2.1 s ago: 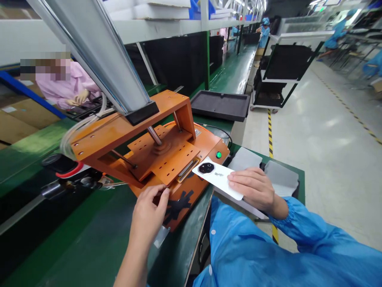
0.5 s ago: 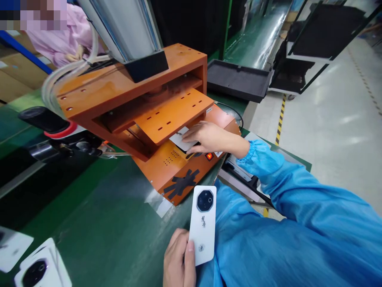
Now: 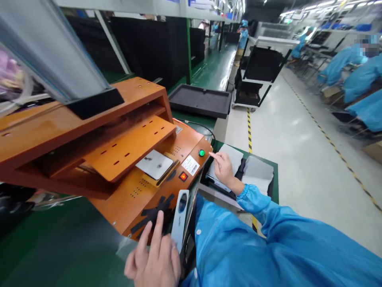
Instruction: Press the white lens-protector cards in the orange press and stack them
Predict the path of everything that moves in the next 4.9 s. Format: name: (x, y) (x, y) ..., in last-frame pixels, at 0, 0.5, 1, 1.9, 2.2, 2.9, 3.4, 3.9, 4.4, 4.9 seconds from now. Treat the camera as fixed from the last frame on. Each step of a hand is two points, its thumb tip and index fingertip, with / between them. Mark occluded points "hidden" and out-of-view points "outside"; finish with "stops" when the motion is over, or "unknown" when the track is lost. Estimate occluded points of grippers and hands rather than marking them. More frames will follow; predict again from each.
white lens-protector card: (180, 219) (207, 225) (250, 197) (243, 198) stops
clear film strip: hidden hidden hidden hidden hidden hidden (122, 285) outside outside outside
clear plastic film sheet: hidden hidden hidden (134, 257) (134, 257) outside (108, 271) outside stops
right hand: (216, 160)/(208, 153) (213, 222)/(205, 208) (254, 201)/(255, 201) (208, 237)/(209, 234) outside outside outside outside outside outside

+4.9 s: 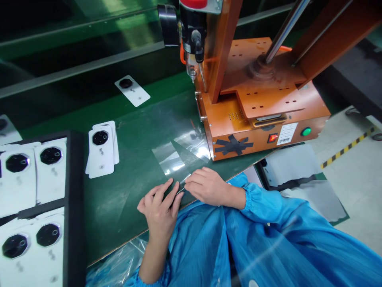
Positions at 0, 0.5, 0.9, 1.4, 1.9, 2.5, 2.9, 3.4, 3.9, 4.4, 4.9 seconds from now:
white lens-protector card: (132, 90) (132, 90) (132, 90) (129, 86) (128, 85) (175, 175) (175, 173) (176, 173) (175, 172) (173, 173) (174, 176)
clear film strip: (183, 183) (184, 180) (192, 180) hidden hidden (170, 160) (167, 162) stops
left hand: (178, 193)/(178, 184) (179, 194)/(180, 186) (165, 199)/(166, 186) unknown
right hand: (186, 189)/(185, 186) (187, 197)/(186, 193) (203, 186)/(202, 185) (200, 182)/(199, 183) (200, 185)/(200, 187) (174, 150)/(174, 153) (170, 156)/(171, 159) (170, 156)/(172, 160) (171, 156)/(172, 159) (180, 176)/(177, 163) (185, 178)/(181, 169)

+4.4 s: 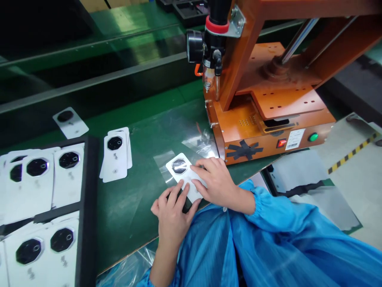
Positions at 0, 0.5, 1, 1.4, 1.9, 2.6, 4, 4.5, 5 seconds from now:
white lens-protector card: (70, 123) (70, 123) (70, 123) (70, 123) (70, 123) (70, 123) (104, 100) (104, 118) (104, 136)
left hand: (195, 198)/(189, 186) (185, 195)/(182, 185) (169, 164)/(168, 166) (172, 164)/(170, 167) (170, 167)/(168, 166) (178, 170)/(175, 162) (131, 106)/(120, 106) unknown
right hand: (193, 180)/(189, 167) (196, 183)/(193, 174) (197, 184)/(195, 177) (197, 183)/(194, 177) (193, 167)/(191, 168) (193, 172)/(191, 169) (208, 252)/(206, 237) (207, 177)/(204, 174) (206, 180)/(203, 178)

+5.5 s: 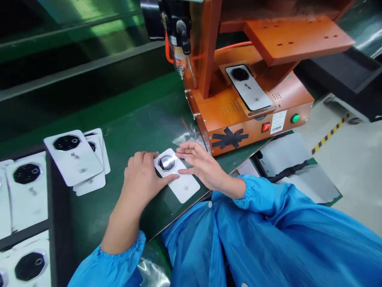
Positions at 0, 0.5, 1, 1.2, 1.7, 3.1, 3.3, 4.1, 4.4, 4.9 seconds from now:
left hand: (175, 175)/(157, 157) (179, 174)/(156, 158) (177, 170)/(172, 165) (176, 170)/(174, 167) (171, 169)/(170, 168) (180, 175)/(154, 163) stops
right hand: (184, 160)/(181, 149) (182, 156)/(182, 140) (182, 157)/(184, 147) (181, 158)/(183, 148) (169, 157)/(179, 160) (168, 160)/(170, 163) (169, 162)/(172, 166) (174, 161)/(175, 164) (171, 162)/(172, 165) (170, 164)/(172, 167)

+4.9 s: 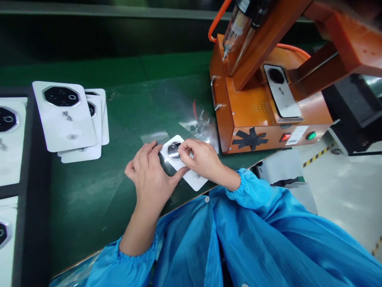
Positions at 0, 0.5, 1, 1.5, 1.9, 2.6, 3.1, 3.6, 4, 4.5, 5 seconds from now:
white lens-protector card: (282, 91) (282, 91) (282, 91) (282, 91) (282, 91) (293, 109) (275, 143) (257, 177) (259, 169) (272, 198) (277, 211)
white lens-protector card: (184, 163) (184, 162) (184, 162) (183, 162) (209, 181) (332, 130) (278, 104) (284, 105) (284, 107) (284, 107) hidden
clear film strip: (175, 151) (175, 150) (176, 150) (196, 166) hidden hidden hidden hidden hidden hidden hidden
left hand: (186, 165)/(164, 146) (188, 166)/(165, 147) (188, 167)/(165, 147) (186, 165)/(162, 146) (178, 159)/(159, 143) (300, 104)/(275, 101) unknown
right hand: (181, 152)/(182, 155) (185, 150)/(185, 153) (186, 149)/(186, 152) (193, 173)/(192, 159) (235, 201)/(224, 193) (336, 159)/(352, 151) (296, 115)/(281, 109) (305, 120)/(294, 112) (304, 156)/(305, 143) (267, 206)/(267, 194) (274, 221)/(273, 216)

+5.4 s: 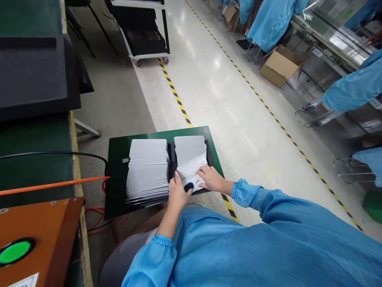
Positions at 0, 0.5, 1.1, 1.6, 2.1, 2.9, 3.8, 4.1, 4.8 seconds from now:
stack of white cards: (191, 158) (191, 157) (191, 157) (189, 154) (188, 152) (190, 154) (189, 157) (192, 156) outside
left hand: (189, 188)/(176, 173) (187, 186)/(180, 167) (190, 187)/(181, 166) (186, 179)/(177, 159) (184, 163)/(176, 160) (184, 158)/(180, 157) (182, 168)/(178, 164) unknown
right hand: (201, 187)/(197, 173) (204, 181)/(198, 163) (203, 183)/(195, 162) (200, 173)/(196, 155) (197, 175)/(192, 158) (199, 174)/(207, 151) (192, 180)/(187, 163) (189, 177)/(181, 165) outside

